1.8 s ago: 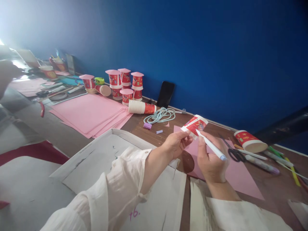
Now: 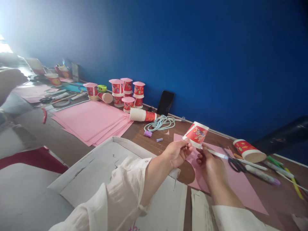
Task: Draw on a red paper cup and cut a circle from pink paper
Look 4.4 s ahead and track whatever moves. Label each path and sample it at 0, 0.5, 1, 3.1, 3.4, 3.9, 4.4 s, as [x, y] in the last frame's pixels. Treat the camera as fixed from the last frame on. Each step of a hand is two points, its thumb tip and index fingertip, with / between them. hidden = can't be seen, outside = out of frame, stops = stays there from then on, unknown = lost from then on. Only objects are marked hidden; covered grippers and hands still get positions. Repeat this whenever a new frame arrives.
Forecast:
red patterned paper cup: [196, 134] [201, 138] [190, 128] [204, 139] [192, 133] stops
white marker pen: [216, 153] [218, 157] [209, 152] hidden [217, 155] [211, 159] [211, 158]
left hand: [187, 139]/[189, 140] [188, 140]/[191, 143] [187, 138]/[189, 137] [194, 142]/[196, 144] [189, 139]/[190, 141] stops

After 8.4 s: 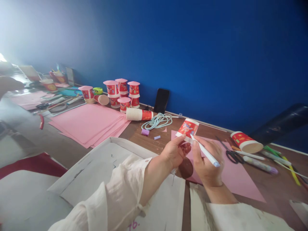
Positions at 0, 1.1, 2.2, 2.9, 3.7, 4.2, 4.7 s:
white marker pen: [205, 151] [208, 150] [211, 150] [211, 149] stops
right hand: [195, 143]/[194, 137] [198, 143]/[198, 137] [202, 143]/[203, 135] [201, 142]/[203, 134] stops

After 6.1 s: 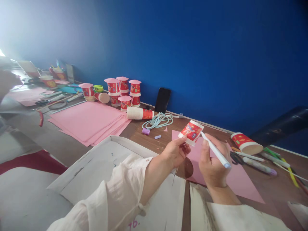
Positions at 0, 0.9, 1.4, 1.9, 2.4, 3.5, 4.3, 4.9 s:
left hand: [186, 136]/[187, 137] [192, 136]/[191, 138] [195, 137]/[194, 141] [194, 137]/[193, 140] [194, 136]/[193, 141] [192, 136]/[192, 139] [190, 138]/[191, 139] [187, 137]/[188, 138]

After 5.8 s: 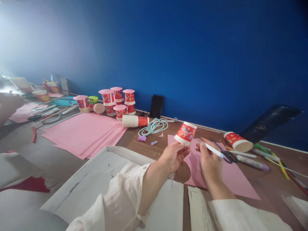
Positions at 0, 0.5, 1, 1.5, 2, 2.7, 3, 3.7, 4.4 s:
red patterned paper cup: [186, 133] [187, 129] [200, 133] [197, 135] [186, 139] [168, 129] [170, 123] [178, 122] [178, 122]
white marker pen: [211, 149] [210, 149] [223, 150] [223, 150] [210, 148] [214, 149] [219, 151] [217, 152] [210, 147]
small lavender marker cap: [154, 142] [154, 142] [154, 142] [154, 142] [154, 142] [154, 142] [154, 142] [154, 142] [179, 138]
left hand: [185, 143]/[186, 141] [187, 140]/[187, 138] [173, 133]/[171, 130] [178, 138]/[174, 128] [183, 140]/[176, 129] [172, 132]/[164, 123] [174, 127]/[167, 116] [156, 142]/[154, 143] [180, 134]/[180, 134]
right hand: [202, 141]/[200, 138] [201, 141]/[200, 138] [206, 140]/[206, 137] [208, 140]/[210, 138] [199, 141]/[198, 138] [205, 140]/[204, 138] [208, 141]/[207, 138] [203, 143]/[201, 138] [197, 143]/[195, 139]

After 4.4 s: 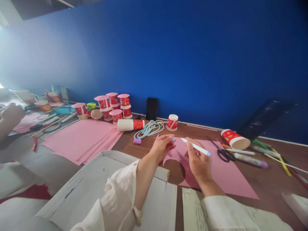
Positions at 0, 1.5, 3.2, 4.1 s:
white marker pen: [196, 147] [196, 145] [271, 186] [271, 186]
small lavender marker cap: [173, 139] [182, 143] hidden hidden
black-handled scissors: [220, 151] [220, 151] [209, 133] [196, 141]
left hand: [173, 135]/[173, 135] [181, 141]/[177, 144] [168, 148]/[162, 144] [168, 146]/[168, 147]
right hand: [189, 143]/[187, 139] [188, 140]/[187, 144] [203, 140]/[206, 135] [191, 145]/[194, 141]

